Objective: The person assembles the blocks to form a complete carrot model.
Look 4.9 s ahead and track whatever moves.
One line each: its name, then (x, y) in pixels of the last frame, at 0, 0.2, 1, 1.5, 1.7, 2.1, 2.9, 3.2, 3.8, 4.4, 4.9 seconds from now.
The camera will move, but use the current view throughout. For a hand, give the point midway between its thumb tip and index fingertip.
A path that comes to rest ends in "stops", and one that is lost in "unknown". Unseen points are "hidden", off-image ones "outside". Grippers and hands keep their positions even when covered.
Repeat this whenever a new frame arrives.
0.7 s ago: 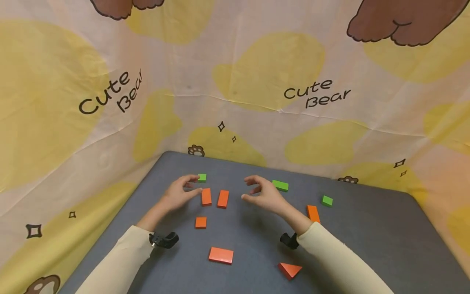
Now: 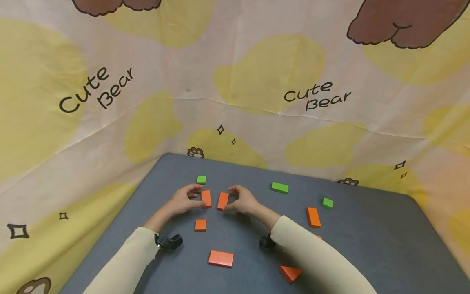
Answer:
orange rectangular block: (206, 198) (206, 198) (206, 199) (206, 198) (206, 198) (220, 199) (245, 207) stops
orange rectangular block: (222, 201) (222, 200) (223, 201) (237, 201) (249, 203) (256, 206) stops
left hand: (202, 195) (202, 196) (202, 199) (202, 199) (202, 199) (216, 199) (241, 207) stops
right hand: (223, 200) (221, 200) (221, 203) (235, 202) (246, 204) (255, 207) (254, 211) (254, 212) (256, 209) (285, 209) (305, 212)

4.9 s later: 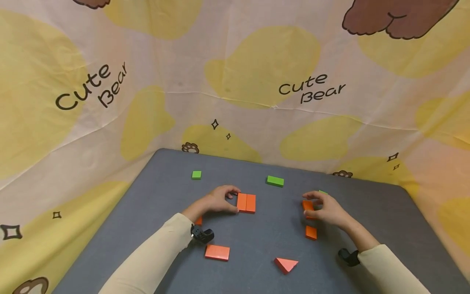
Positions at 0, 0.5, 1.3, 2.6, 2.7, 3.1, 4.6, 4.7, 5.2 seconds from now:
orange rectangular block: (308, 208) (309, 209) (309, 209) (261, 203) stops
right hand: (300, 205) (304, 211) (303, 212) (256, 205) (256, 206) (255, 206) (273, 180) stops

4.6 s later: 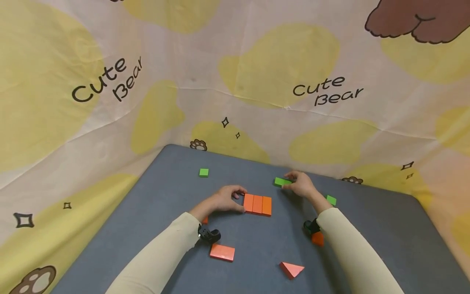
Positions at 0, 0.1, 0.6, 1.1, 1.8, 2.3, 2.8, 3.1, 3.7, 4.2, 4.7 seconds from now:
green rectangular block: (282, 182) (283, 182) (282, 182) (265, 186) (258, 190) stops
right hand: (281, 182) (281, 182) (281, 183) (264, 187) (258, 192) (258, 192) (258, 190) (267, 185) (298, 182) (317, 187) (325, 195)

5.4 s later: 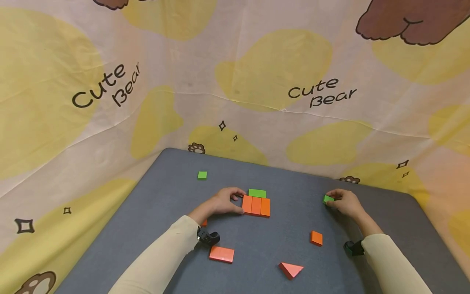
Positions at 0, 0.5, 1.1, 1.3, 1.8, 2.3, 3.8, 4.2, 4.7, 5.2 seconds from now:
small green square block: (328, 199) (319, 194) (285, 185) (277, 185) (271, 188) stops
small green square block: (202, 175) (202, 175) (202, 175) (202, 175) (202, 175) (202, 175) (202, 175) (203, 174) (209, 173) (237, 179)
left hand: (243, 204) (243, 204) (243, 203) (243, 204) (243, 204) (243, 204) (195, 170) (198, 174) (205, 174) (233, 180)
right hand: (325, 200) (315, 194) (282, 185) (273, 185) (267, 188) (266, 188) (267, 208) stops

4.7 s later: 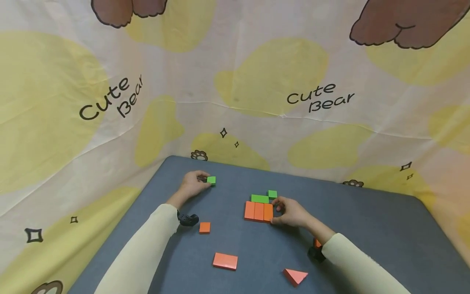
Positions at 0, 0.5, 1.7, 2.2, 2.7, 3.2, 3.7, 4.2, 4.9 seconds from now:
small green square block: (211, 180) (239, 185) (247, 190) stops
small orange square block: (205, 228) (205, 228) (205, 228) (205, 228) (205, 228) (205, 227) (221, 223) (245, 223) (253, 224)
left hand: (207, 181) (235, 185) (244, 191) (235, 190) (211, 216) (202, 229) (218, 225) (242, 225) (249, 226)

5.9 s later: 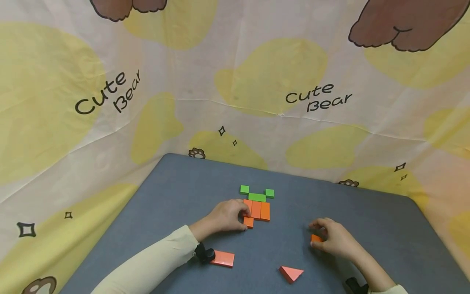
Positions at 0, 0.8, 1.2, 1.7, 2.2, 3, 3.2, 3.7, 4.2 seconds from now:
small orange square block: (316, 240) (316, 240) (302, 232) (274, 223) (262, 223) stops
left hand: (245, 224) (245, 225) (245, 225) (245, 225) (245, 225) (245, 225) (244, 225) (241, 224) (218, 251)
right hand: (307, 238) (312, 244) (297, 236) (270, 226) (258, 226) (254, 224) (255, 224) (258, 221) (264, 210)

